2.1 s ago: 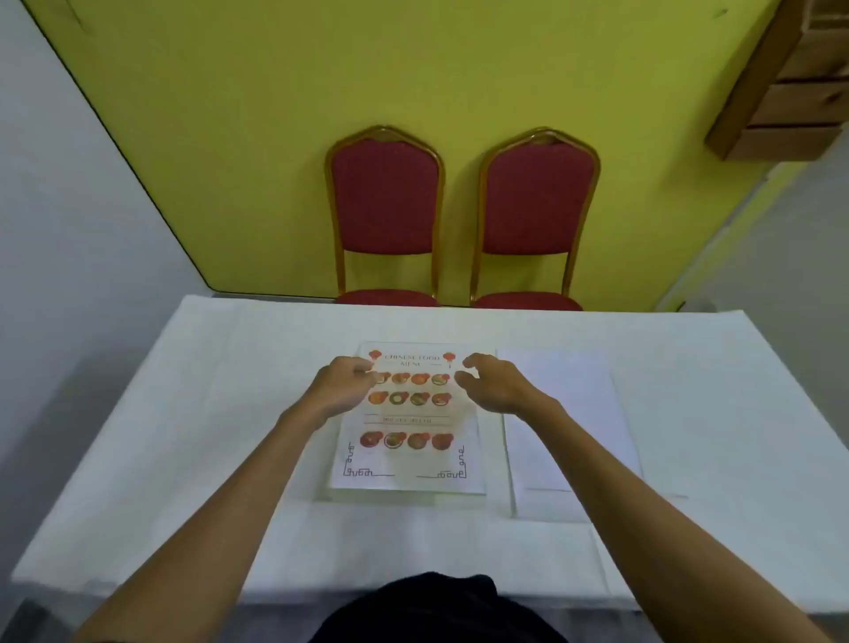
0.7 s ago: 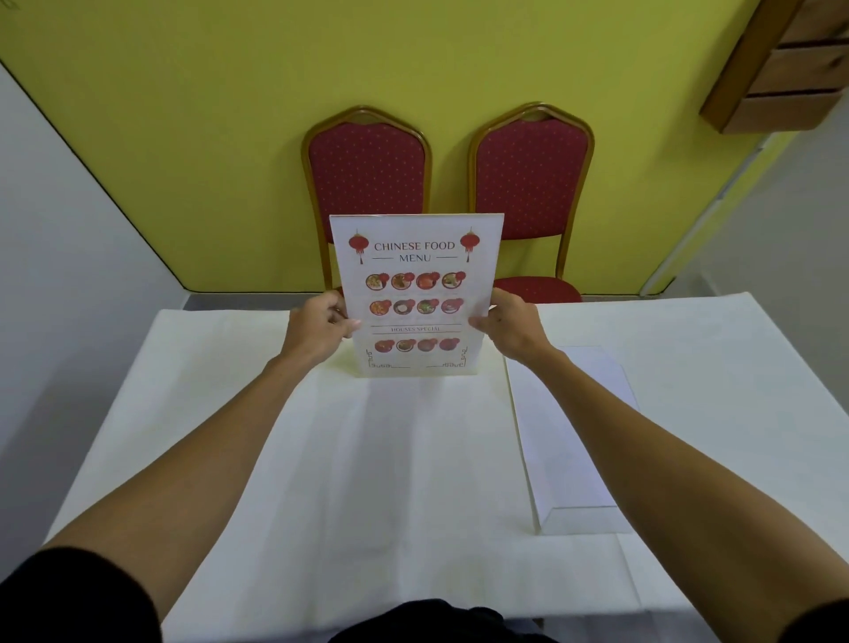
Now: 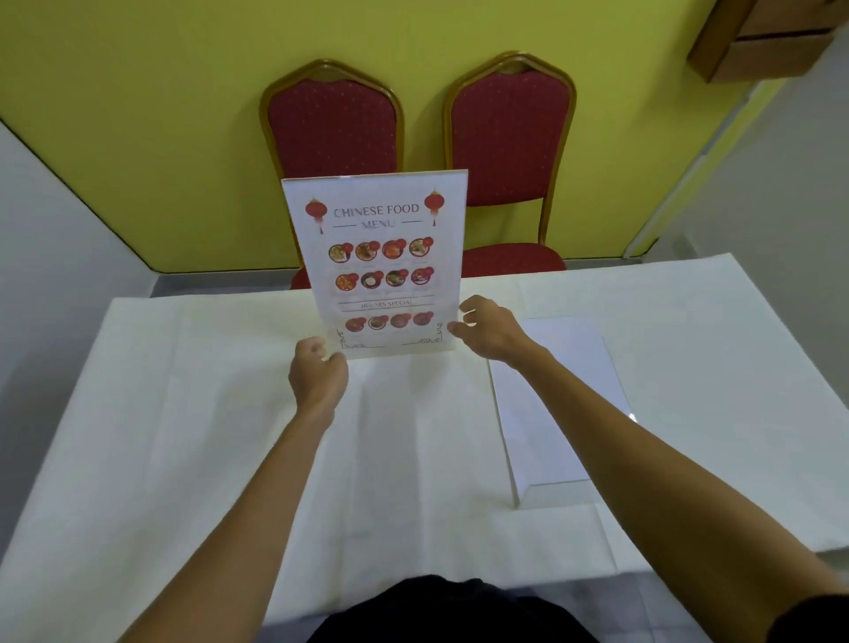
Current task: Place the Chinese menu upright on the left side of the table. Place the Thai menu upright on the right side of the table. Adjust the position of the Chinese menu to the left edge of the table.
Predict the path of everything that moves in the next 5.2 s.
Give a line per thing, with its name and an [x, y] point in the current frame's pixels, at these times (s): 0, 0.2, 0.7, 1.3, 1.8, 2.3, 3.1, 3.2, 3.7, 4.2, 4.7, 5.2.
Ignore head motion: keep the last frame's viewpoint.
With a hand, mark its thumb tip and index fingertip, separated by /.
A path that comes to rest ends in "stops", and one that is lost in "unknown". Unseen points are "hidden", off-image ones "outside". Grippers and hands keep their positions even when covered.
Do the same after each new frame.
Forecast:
Thai food menu in acrylic stand: [562, 404] [562, 404] [572, 406] [598, 402] [592, 376] [597, 369] [570, 262] stops
left hand: [340, 357]/[323, 340] [431, 398]/[430, 381] [516, 426]/[519, 432] [622, 401]/[597, 414] [638, 393]/[609, 389] [558, 350]/[558, 348] [504, 295]/[501, 299] [500, 295]/[500, 298] [484, 341]/[495, 345] [479, 373]/[486, 368] [386, 391]/[395, 388] [359, 329]/[339, 307]
right hand: [452, 323]/[463, 309] [498, 358]/[505, 348] [631, 403]/[641, 405] [632, 369]/[631, 392] [622, 352]/[600, 384] [584, 392]/[574, 417] [627, 282]/[622, 283] [625, 280]/[619, 282] [619, 298]/[616, 296] [611, 351]/[608, 340] [482, 352]/[481, 333] [437, 336]/[443, 306]

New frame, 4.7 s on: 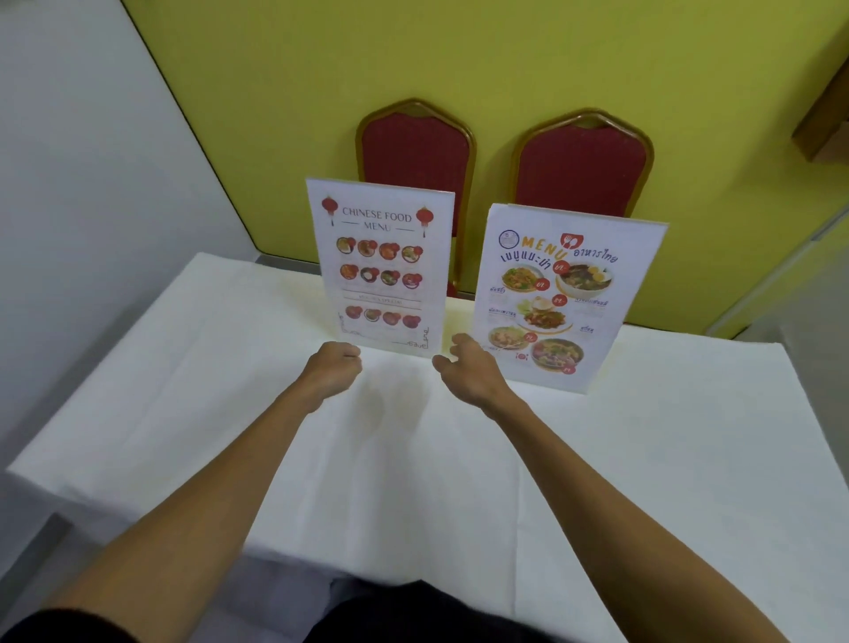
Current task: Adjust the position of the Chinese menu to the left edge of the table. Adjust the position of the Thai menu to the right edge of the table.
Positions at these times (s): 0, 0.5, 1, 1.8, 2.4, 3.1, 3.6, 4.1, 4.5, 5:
Chinese food menu in acrylic stand: [379, 272] [390, 274] [329, 257] [264, 251] [270, 258] [238, 260] [238, 260] [238, 260] hidden hidden
Thai food menu in acrylic stand: [553, 302] [553, 302] [553, 302] [553, 302] [553, 302] [553, 302] [553, 302] [543, 294] [637, 289] [732, 308]
left hand: [350, 370]/[358, 369] [348, 312]/[341, 292] [264, 295]/[262, 276] [186, 279]/[174, 261] [186, 307]/[183, 295] [342, 325]/[353, 321] [469, 360]/[481, 331] [483, 363]/[476, 330] [559, 341]/[562, 308] [635, 341]/[643, 315]
right hand: [438, 357]/[450, 344] [407, 334]/[424, 311] [338, 296]/[352, 278] [257, 264]/[266, 248] [254, 285]/[265, 255] [373, 337]/[403, 316] [551, 383]/[571, 377] [577, 363]/[594, 354] [681, 375]/[680, 357] [755, 414]/[759, 378]

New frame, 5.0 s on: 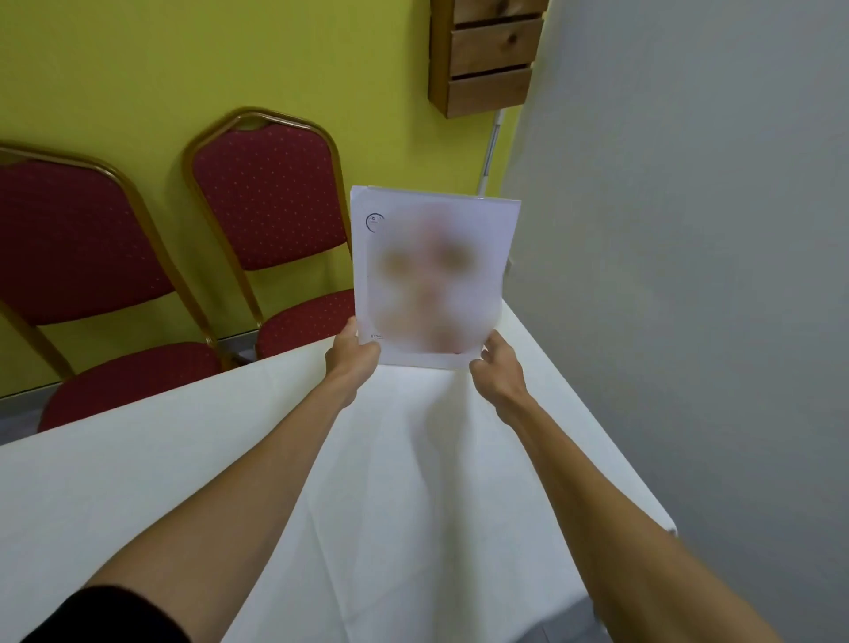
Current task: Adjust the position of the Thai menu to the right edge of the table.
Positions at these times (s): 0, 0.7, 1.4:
Thai food menu in acrylic stand: [428, 282] [438, 280] [446, 276]
left hand: [373, 348]/[371, 316] [383, 365]/[377, 321] [394, 361]/[368, 317]
right hand: [481, 369]/[473, 333] [476, 383]/[477, 357] [468, 391]/[482, 363]

